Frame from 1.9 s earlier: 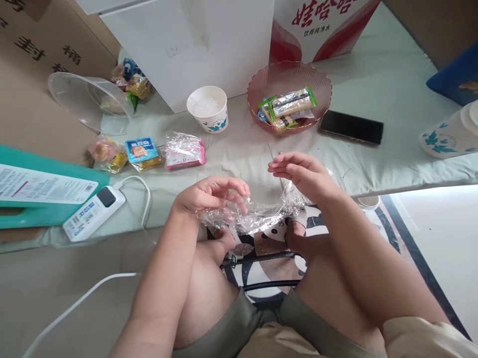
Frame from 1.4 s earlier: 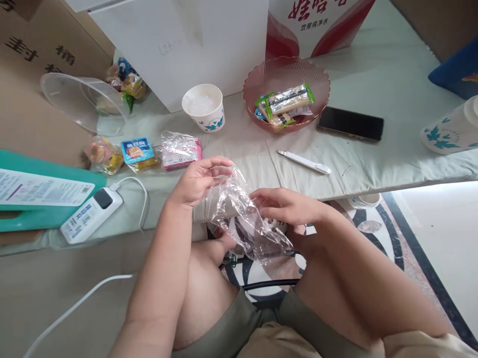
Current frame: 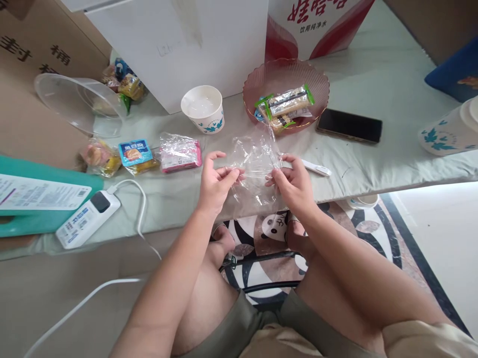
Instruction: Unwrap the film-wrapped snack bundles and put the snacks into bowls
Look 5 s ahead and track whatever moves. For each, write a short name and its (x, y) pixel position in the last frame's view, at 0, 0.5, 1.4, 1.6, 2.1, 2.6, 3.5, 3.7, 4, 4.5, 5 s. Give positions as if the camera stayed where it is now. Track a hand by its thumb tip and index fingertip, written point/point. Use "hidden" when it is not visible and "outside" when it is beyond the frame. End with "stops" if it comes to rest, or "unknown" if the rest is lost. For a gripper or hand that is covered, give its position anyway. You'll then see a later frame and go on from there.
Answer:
clear plastic film: (255, 167) (253, 178) (255, 185) (254, 188) (253, 184) (254, 188) (211, 125) (199, 107) (199, 107) (199, 107) hidden
pink snack packet: (181, 154) (181, 154) (181, 154) (181, 154) (181, 154) (181, 154) (181, 154) (181, 154) (177, 163) (255, 171) (235, 161)
clear plastic film: (180, 150) (180, 150) (180, 150) (180, 150) (180, 150) (180, 150) (180, 150) (180, 150) (175, 160) (256, 169) (237, 158)
left hand: (240, 169)/(224, 158) (238, 181)/(243, 179) (256, 189)/(249, 185) (252, 185)/(247, 180) (240, 185)/(238, 173) (254, 189)/(253, 187) (229, 179)/(227, 186) (226, 178)/(226, 185) (237, 195)/(232, 198) (255, 201)/(254, 184) (240, 161)/(222, 148)
right hand: (271, 169)/(275, 162) (271, 181)/(265, 178) (262, 183)/(265, 186) (262, 186)/(264, 184) (262, 188)/(267, 177) (255, 186)/(262, 177) unknown

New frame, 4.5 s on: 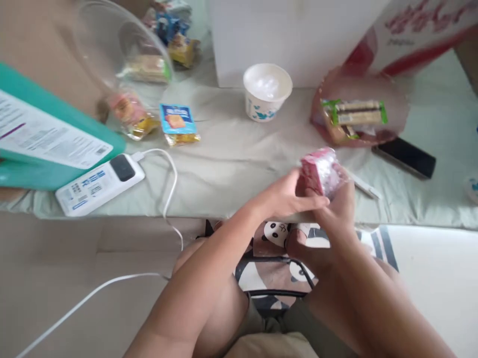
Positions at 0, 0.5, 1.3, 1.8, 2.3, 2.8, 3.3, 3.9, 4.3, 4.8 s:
pink snack packet: (321, 174) (295, 156) (306, 161) (268, 146) (313, 190) (317, 185) (312, 175) (307, 178) (307, 179) (297, 181)
clear plastic film: (323, 172) (298, 154) (309, 162) (272, 143) (315, 188) (327, 186) (322, 175) (317, 183) (313, 178) (285, 178)
white craft knife: (363, 185) (363, 185) (339, 167) (341, 169) (402, 175) stops
left hand: (327, 208)/(317, 188) (306, 159)/(284, 139) (317, 167)/(289, 141) (267, 132)/(246, 131) (303, 175)/(302, 169) (292, 163)/(287, 169) (280, 151)/(270, 153) (269, 151)/(268, 150) (286, 180)/(290, 156) (276, 203)/(270, 208)
right hand: (306, 189)/(330, 162) (338, 176)/(336, 155) (320, 172)/(322, 182) (324, 177)/(319, 178) (346, 187)/(338, 171) (352, 190)/(352, 195) (361, 186)/(356, 176) (384, 177)/(374, 172) (331, 186)/(321, 175) (306, 190)/(307, 173)

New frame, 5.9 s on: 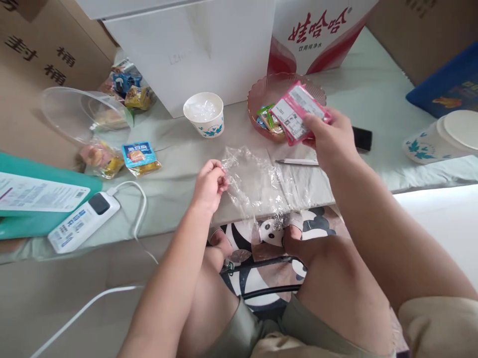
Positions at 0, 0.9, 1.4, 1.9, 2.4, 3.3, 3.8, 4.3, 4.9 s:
pink snack packet: (299, 112) (279, 118) stops
clear plastic film: (255, 183) (248, 180) (253, 193) (244, 185) (252, 172) (257, 164) (260, 181) (258, 182) (249, 182)
left hand: (225, 177)/(219, 169) (229, 170)/(220, 162) (241, 182)/(230, 165) (224, 184)/(219, 163) (214, 178)/(208, 164) (211, 171)/(206, 169) (223, 173)/(214, 176) (198, 164)/(204, 176) (210, 182)/(204, 163)
right hand: (304, 115)/(308, 110) (278, 168)/(275, 164) (280, 146)/(282, 126) (265, 179)/(263, 167) (311, 149)/(296, 146) (304, 164)/(300, 154) (301, 155)/(300, 157) (320, 146)/(301, 164) (296, 175)/(292, 157)

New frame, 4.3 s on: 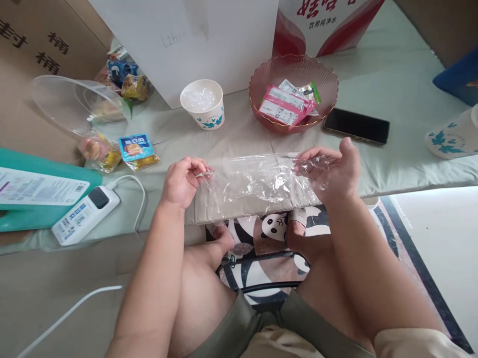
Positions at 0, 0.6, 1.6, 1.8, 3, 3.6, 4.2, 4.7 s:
clear plastic film: (258, 179) (249, 178) (252, 162) (249, 162) (250, 178) (248, 172) (254, 174) (259, 179)
left hand: (194, 158)/(200, 172) (207, 178)/(201, 157) (248, 180)/(248, 175) (248, 181)/(249, 173) (237, 180)/(231, 165) (235, 173)/(229, 166) (221, 162)/(215, 164) (258, 179)/(258, 173)
right hand: (328, 139)/(306, 159) (300, 171)/(297, 150) (270, 167)/(269, 164) (270, 170)/(265, 166) (270, 170)/(273, 162) (263, 178)/(265, 169) (270, 173)/(278, 164) (265, 178)/(273, 173)

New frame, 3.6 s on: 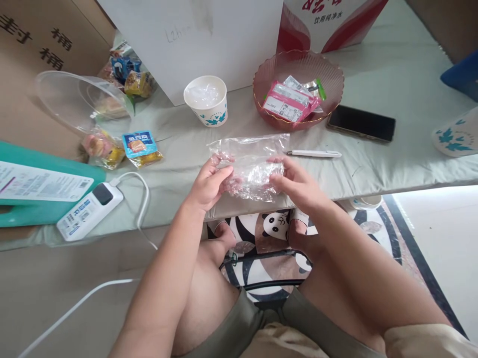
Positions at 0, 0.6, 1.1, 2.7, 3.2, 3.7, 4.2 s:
clear plastic film: (251, 168) (257, 171) (263, 175) (194, 99) (194, 99) (194, 99) hidden
blue and yellow snack packet: (141, 147) (141, 147) (141, 147) (141, 147) (146, 145) (261, 169) (259, 167)
clear plastic film: (142, 151) (142, 151) (142, 151) (142, 151) (141, 149) (257, 166) (263, 163)
white craft knife: (314, 153) (314, 153) (314, 153) (314, 153) (314, 153) (314, 153) (299, 152)
left hand: (239, 169)/(232, 163) (224, 158)/(218, 160) (262, 175)/(262, 169) (212, 159)/(208, 169) (228, 176)/(222, 177) (241, 168)/(240, 147) (262, 176)/(258, 161)
right hand: (267, 174)/(268, 166) (274, 169)/(282, 161) (269, 174)/(278, 169) unknown

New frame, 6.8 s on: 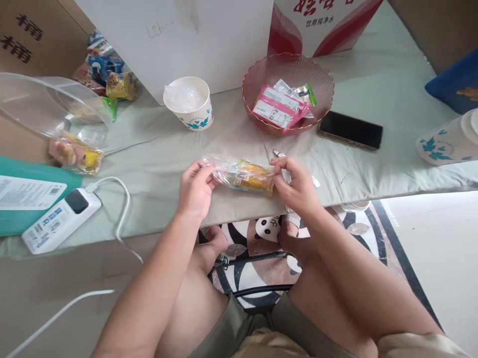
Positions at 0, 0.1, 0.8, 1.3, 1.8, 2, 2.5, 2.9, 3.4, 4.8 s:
blue and yellow snack packet: (249, 177) (246, 173) (249, 169) (249, 171) (248, 175) (248, 175) (241, 181) (253, 176) (338, 122) (290, 78)
clear plastic film: (235, 174) (237, 169) (237, 169) (241, 172) (242, 199) (240, 200) (225, 192) (217, 189) (238, 191) (239, 187)
left hand: (216, 168)/(210, 170) (207, 168)/(200, 168) (193, 164)/(192, 166) (207, 163)/(210, 163) (222, 225)/(226, 222) (217, 186)/(213, 175) (220, 173)/(218, 178) (206, 172)/(200, 176) (210, 169)/(209, 174) (203, 177)/(203, 182)
right hand: (278, 176)/(275, 175) (286, 173)/(284, 172) (306, 169)/(293, 173) (282, 165)/(279, 167) (279, 195)/(275, 204) (279, 182)/(272, 176) (250, 198)/(236, 173) (249, 188)/(248, 164) (323, 129)/(326, 103) (283, 158)/(280, 152)

